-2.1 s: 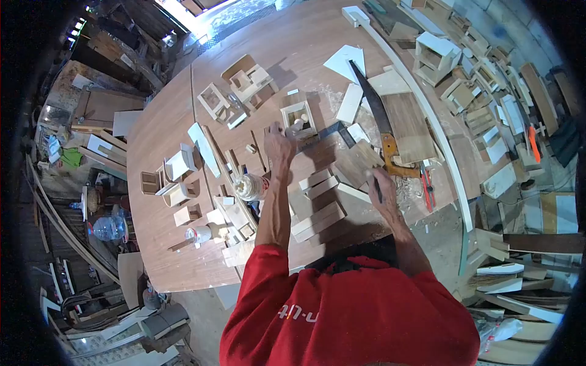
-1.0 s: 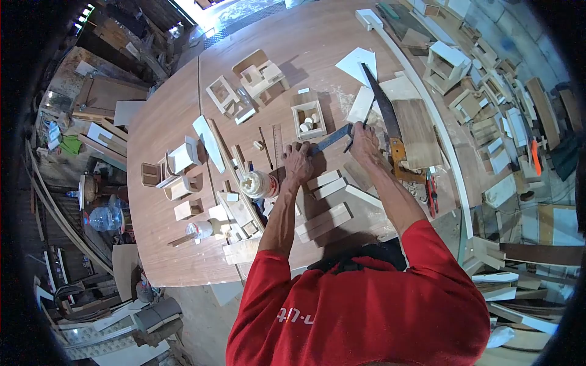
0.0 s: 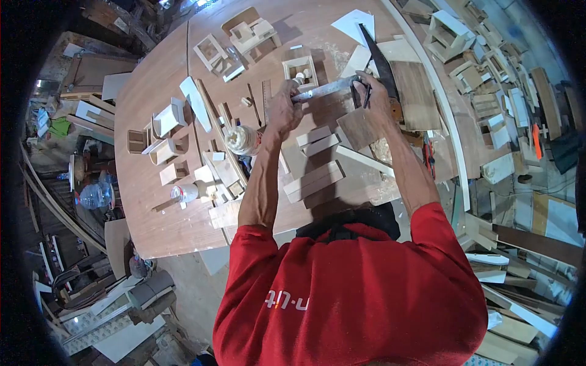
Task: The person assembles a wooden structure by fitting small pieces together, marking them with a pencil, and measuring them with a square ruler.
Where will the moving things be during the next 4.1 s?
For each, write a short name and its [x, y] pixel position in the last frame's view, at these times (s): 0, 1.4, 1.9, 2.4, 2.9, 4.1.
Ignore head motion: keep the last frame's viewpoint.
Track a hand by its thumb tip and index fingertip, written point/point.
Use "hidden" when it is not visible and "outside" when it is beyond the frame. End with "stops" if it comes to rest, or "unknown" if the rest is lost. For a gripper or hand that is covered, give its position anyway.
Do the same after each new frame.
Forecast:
metal try square with dark handle: [330, 88] [343, 121] [324, 144] [320, 146] [320, 146] [319, 141]
black pencil: [367, 95] [399, 168] [395, 186] [395, 188] [394, 187] [402, 185]
long pale wooden strip: [311, 178] [326, 152] [352, 164] [352, 165] [350, 167] [345, 169]
left hand: [299, 101]/[296, 88] [330, 155]/[332, 144] [354, 166]/[360, 158] [354, 161]/[360, 159] [354, 159]/[359, 158] [350, 160]/[354, 162]
right hand: [356, 83]/[358, 74] [381, 150]/[381, 145] [371, 164]/[371, 162] [370, 165]/[370, 159] [369, 165]/[370, 158] [382, 168]/[378, 162]

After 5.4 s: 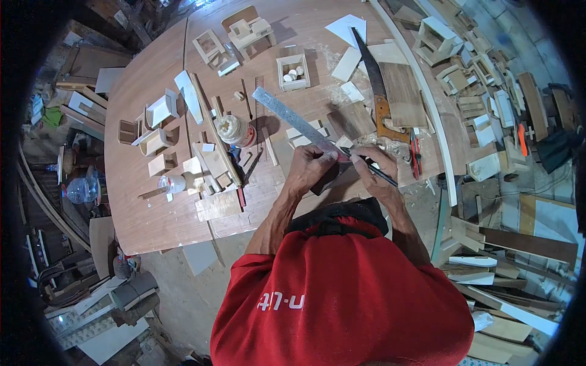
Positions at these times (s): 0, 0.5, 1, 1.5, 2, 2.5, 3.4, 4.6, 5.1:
metal try square with dark handle: [305, 129] [304, 128] [304, 126] [305, 128] [301, 130] [305, 133] [308, 132] [348, 123] [339, 117]
black pencil: [373, 168] [370, 167] [368, 167] [366, 166] [366, 166] [362, 164] [365, 160] [382, 156] [337, 146]
long pale wooden strip: [330, 166] [329, 166] [326, 165] [326, 166] [325, 162] [328, 163] [329, 158] [287, 168] [283, 170]
left hand: [335, 155]/[338, 156] [335, 156]/[338, 158] [331, 153]/[332, 158] [331, 156]/[331, 160] [328, 150]/[329, 156] [331, 151]/[335, 155] [334, 151]/[336, 153] [296, 165]/[293, 160] [288, 165]/[289, 160]
right hand: [358, 158]/[356, 152] [354, 158]/[353, 153] [353, 158]/[351, 152] [350, 158]/[348, 154] [352, 156]/[347, 154] [343, 156]/[340, 156] [344, 151]/[342, 151] [377, 142]/[378, 142] [334, 139]/[331, 130]

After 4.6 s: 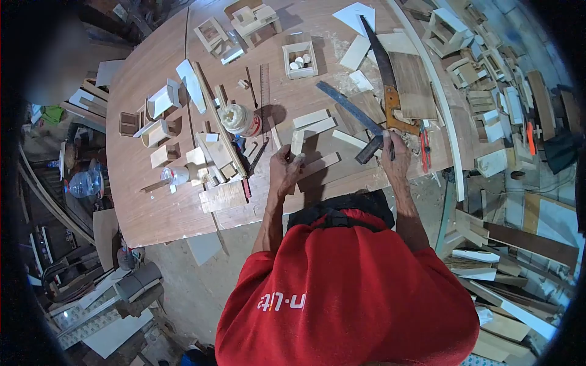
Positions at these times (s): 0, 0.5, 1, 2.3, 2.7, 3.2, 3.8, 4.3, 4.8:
black pencil: [391, 148] [346, 137] [329, 135] [342, 150] [342, 150] [347, 148] [358, 132] [356, 133] [374, 152]
long pale wooden strip: [294, 158] [290, 161] [288, 159] [306, 147] [306, 148] [307, 147] [315, 150] [320, 159] [320, 154]
short pale wooden piece: [320, 127] [320, 127] [310, 129] [315, 136] [315, 137] [316, 137] [326, 144] [332, 148] [331, 134]
left hand: [303, 156]/[300, 151] [295, 156]/[296, 150] [291, 154]/[293, 148] [312, 140]/[313, 134] [312, 139]/[313, 135] [311, 139]/[313, 136] [322, 145]/[325, 140] [321, 144]/[324, 145] [315, 133]/[320, 136]
right hand: [387, 134]/[387, 133] [343, 130]/[340, 120] [325, 133]/[318, 126] [329, 146]/[328, 137] [331, 148]/[328, 137] [332, 146]/[331, 131] [329, 141]/[331, 125] [334, 142]/[333, 131] [358, 145]/[354, 143]

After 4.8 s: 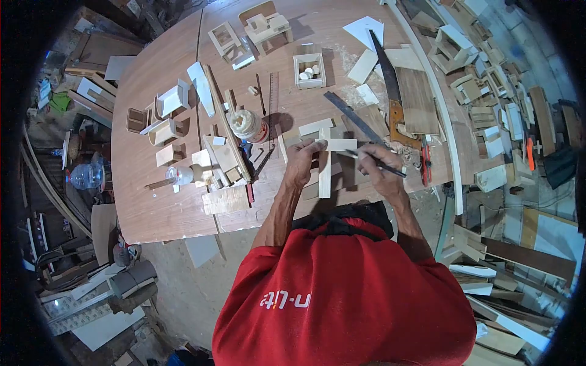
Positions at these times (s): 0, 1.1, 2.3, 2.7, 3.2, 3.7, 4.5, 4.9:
black pencil: [377, 164] [369, 164] [354, 154] [368, 156] [376, 163] [377, 166] [364, 169] [360, 172]
long pale wooden strip: [324, 164] [328, 166] [324, 166] [311, 152] [306, 146] stops
long pale wooden strip: [319, 174] [319, 174] [319, 174] [319, 174] [319, 174] [319, 169] [318, 169] [324, 163]
short pale wooden piece: [337, 145] [338, 145] [335, 151] [347, 137] [358, 141] [358, 144] [344, 155] [341, 160]
left hand: [321, 143]/[325, 146] [324, 144]/[328, 147] [323, 149]/[326, 151] [318, 149]/[320, 136] [306, 147]/[306, 136] [318, 182]/[316, 165] [331, 169]/[327, 159] [336, 161]/[335, 157]
right hand: [362, 156]/[358, 155] [353, 160]/[354, 156] [347, 158]/[343, 143] [355, 149]/[357, 136] [362, 156]/[367, 144] [363, 156]/[367, 146] [354, 167]/[354, 154] [350, 170]/[350, 158]

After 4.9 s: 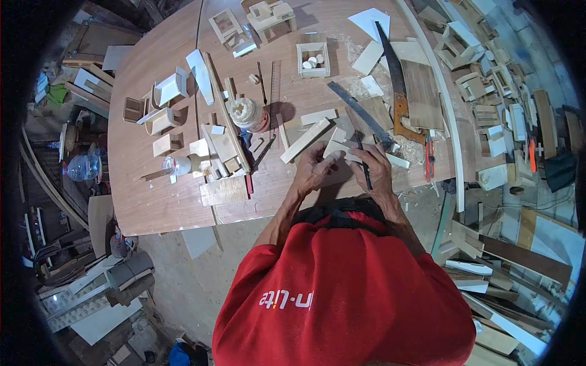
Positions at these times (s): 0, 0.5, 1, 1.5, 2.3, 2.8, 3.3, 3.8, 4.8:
black pencil: [364, 165] [366, 168] [366, 167] [370, 171] [367, 171] [350, 167] [356, 150] [371, 153] [358, 156]
long pale wooden strip: [328, 155] [328, 154] [328, 155] [326, 161] [322, 158] [326, 160] [326, 158] [320, 154] [302, 153]
short pale wooden piece: [344, 152] [345, 152] [345, 152] [339, 139] [333, 136] [337, 137] [340, 144] [354, 143] [342, 153]
left hand: [339, 153]/[339, 149] [338, 152]/[338, 149] [337, 152]/[337, 151] [324, 138]/[330, 142] [319, 136]/[325, 139] [321, 137]/[325, 139] [332, 146]/[335, 147] [325, 160]/[317, 142] [309, 168]/[311, 130]
right hand: [353, 162]/[354, 151] [354, 162]/[355, 150] [354, 163]/[354, 151] [357, 164]/[357, 157] [352, 161]/[351, 155] [338, 160]/[335, 154] [349, 155]/[349, 137] [360, 155]/[363, 140] [354, 162]/[347, 151]

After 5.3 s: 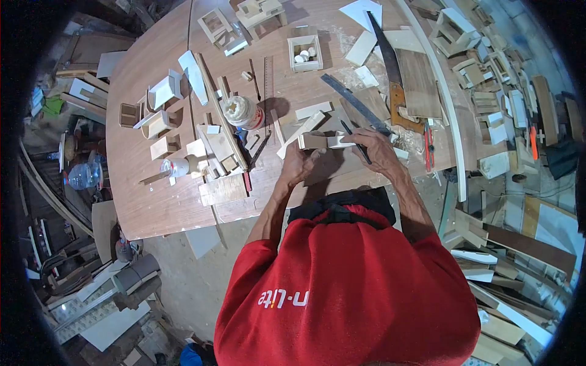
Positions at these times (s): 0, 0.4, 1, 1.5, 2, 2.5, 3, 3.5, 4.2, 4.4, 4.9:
long pale wooden strip: [312, 142] [318, 137] [319, 129] [316, 130] [318, 130] stops

